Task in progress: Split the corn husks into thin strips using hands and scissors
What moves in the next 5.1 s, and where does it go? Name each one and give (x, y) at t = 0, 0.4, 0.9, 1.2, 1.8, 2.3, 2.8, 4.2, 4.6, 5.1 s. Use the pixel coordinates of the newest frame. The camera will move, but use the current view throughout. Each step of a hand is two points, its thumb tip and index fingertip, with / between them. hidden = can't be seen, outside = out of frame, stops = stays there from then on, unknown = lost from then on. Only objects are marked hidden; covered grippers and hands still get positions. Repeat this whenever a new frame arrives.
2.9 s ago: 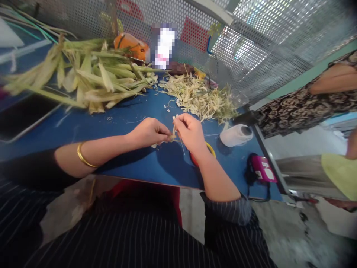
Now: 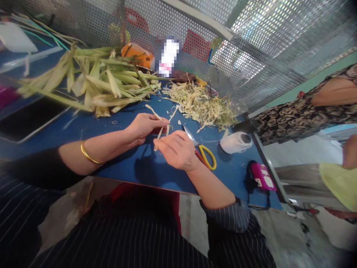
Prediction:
knotted bunch of pale corn husk strips: (167, 124) (169, 125) (171, 126) (172, 129) (171, 140) (172, 141) (174, 134) (169, 124) (170, 128) (173, 132)
left hand: (172, 122)/(168, 124) (174, 121)/(169, 124) (174, 126)/(172, 125) (176, 128)/(174, 130) (179, 144)/(174, 147) (179, 149)/(176, 154) (179, 133)/(175, 139) (170, 124)/(171, 125) (173, 127)/(170, 129) (177, 135)/(171, 139)
right hand: (159, 149)/(153, 144) (169, 130)/(172, 137) (180, 121)/(177, 127) (178, 123)/(177, 127) (171, 129)/(170, 129) (170, 130)/(173, 135) (176, 125)/(174, 130) (171, 129)/(172, 132) (172, 134)/(175, 140) (177, 124)/(177, 128)

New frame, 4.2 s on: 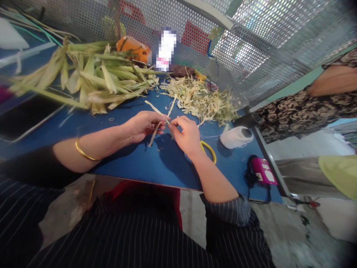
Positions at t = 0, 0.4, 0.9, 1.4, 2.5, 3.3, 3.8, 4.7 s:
knotted bunch of pale corn husk strips: (167, 120) (168, 124) (171, 128) (170, 131) (173, 128) (166, 115) (167, 122) (172, 113)
left hand: (168, 120)/(169, 120) (171, 123)/(169, 124) (175, 130)/(169, 135) (175, 136)/(169, 141) (177, 130)/(174, 134) (168, 118)/(169, 116) (171, 121)/(168, 123) (156, 113)/(173, 112)
right hand: (170, 125)/(171, 127) (170, 130)/(173, 136) (176, 119)/(175, 123) (172, 123)/(172, 125) (182, 115)/(179, 118) (170, 125)/(169, 133) (172, 126)/(172, 131) (179, 124)/(178, 131)

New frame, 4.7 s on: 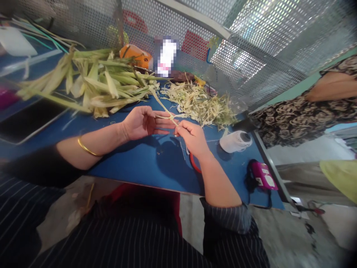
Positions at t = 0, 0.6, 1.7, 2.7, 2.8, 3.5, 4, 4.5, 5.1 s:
knotted bunch of pale corn husk strips: (172, 118) (175, 116) (171, 128) (169, 127) (169, 128) (170, 125) (167, 122) (167, 123) (169, 137)
left hand: (156, 117)/(173, 117) (157, 115)/(173, 114) (174, 127)/(171, 132) (173, 124)/(170, 131) (174, 127)/(169, 130) (171, 124)/(171, 127) (170, 125)/(168, 123) (170, 122)/(168, 123) (173, 139)/(171, 141)
right hand: (178, 128)/(177, 135) (180, 125)/(180, 133) (176, 121)/(176, 130) (174, 126)/(175, 135) (170, 133)/(173, 139) (185, 119)/(184, 122) (160, 135)/(164, 145) (174, 129)/(175, 133) (170, 128)/(174, 122)

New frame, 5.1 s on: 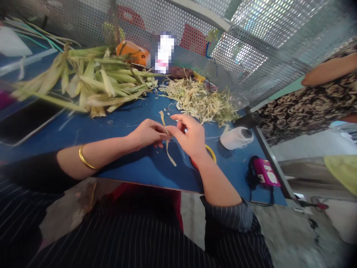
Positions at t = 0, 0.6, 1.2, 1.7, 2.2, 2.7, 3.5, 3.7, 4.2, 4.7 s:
knotted bunch of pale corn husk strips: (167, 135) (165, 134) (163, 126) (159, 122) (160, 119) (168, 124) (167, 124) (162, 116) (169, 125) (168, 125)
left hand: (172, 137)/(170, 139) (169, 134)/(168, 140) (166, 127)/(164, 129) (163, 123)/(163, 121) (162, 120)/(163, 120) (169, 123)/(169, 125) (171, 125)/(168, 123) (166, 118)/(163, 116) (174, 131)/(171, 132) (174, 131)/(171, 133)
right hand: (168, 126)/(172, 120) (169, 127)/(169, 120) (169, 130)/(167, 133) (161, 138)/(158, 136) (160, 137)/(155, 133) (175, 121)/(174, 124) (171, 122)/(172, 124) (172, 124)/(171, 121) (175, 122)/(170, 125) (171, 123)/(171, 127)

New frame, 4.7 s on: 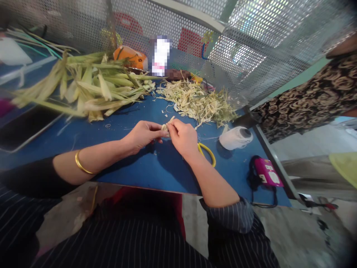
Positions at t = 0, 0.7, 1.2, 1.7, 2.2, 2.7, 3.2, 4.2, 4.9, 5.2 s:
knotted bunch of pale corn husk strips: (165, 127) (164, 123) (165, 126) (165, 127) (165, 129) (165, 129) (165, 134) (170, 144) (168, 141) (164, 131)
left hand: (171, 133)/(168, 135) (166, 126)/(163, 127) (168, 128)/(165, 127) (168, 129)/(163, 128) (166, 131)/(163, 130) (166, 132)/(163, 130) (168, 134)/(166, 133) (173, 151)/(169, 153) (174, 145)/(169, 148) (170, 132)/(165, 136)
right hand: (169, 125)/(168, 129) (167, 131)/(166, 126) (170, 124)/(168, 122) (168, 127)/(168, 129) (168, 128)/(168, 131) (168, 129)/(169, 132) (169, 128)/(166, 130) (171, 125)/(171, 131) (167, 124)/(167, 129) (171, 127)/(173, 130)

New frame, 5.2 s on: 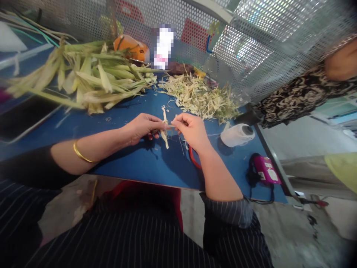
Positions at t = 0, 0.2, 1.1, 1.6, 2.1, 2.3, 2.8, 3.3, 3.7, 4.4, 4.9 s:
knotted bunch of pale corn husk strips: (166, 126) (166, 123) (161, 115) (162, 117) (161, 114) (163, 115) (165, 118) (166, 121) (165, 131) (167, 134) (162, 128)
left hand: (172, 127)/(167, 131) (171, 125)/(165, 128) (165, 120)/(164, 120) (166, 122)/(165, 123) (166, 118)/(165, 118) (167, 118)/(165, 117) (168, 121)/(168, 119) (170, 123)/(166, 125) (172, 133)/(168, 134) (174, 137)/(168, 140) (170, 121)/(167, 129)
right hand: (173, 122)/(174, 126) (173, 121)/(173, 123) (165, 127)/(160, 125) (158, 135)/(154, 133) (160, 132)/(158, 126) (170, 120)/(172, 120) (173, 119)/(171, 114) (175, 118)/(175, 126) (170, 121)/(168, 123) (170, 119)/(169, 123) (171, 124)/(170, 127)

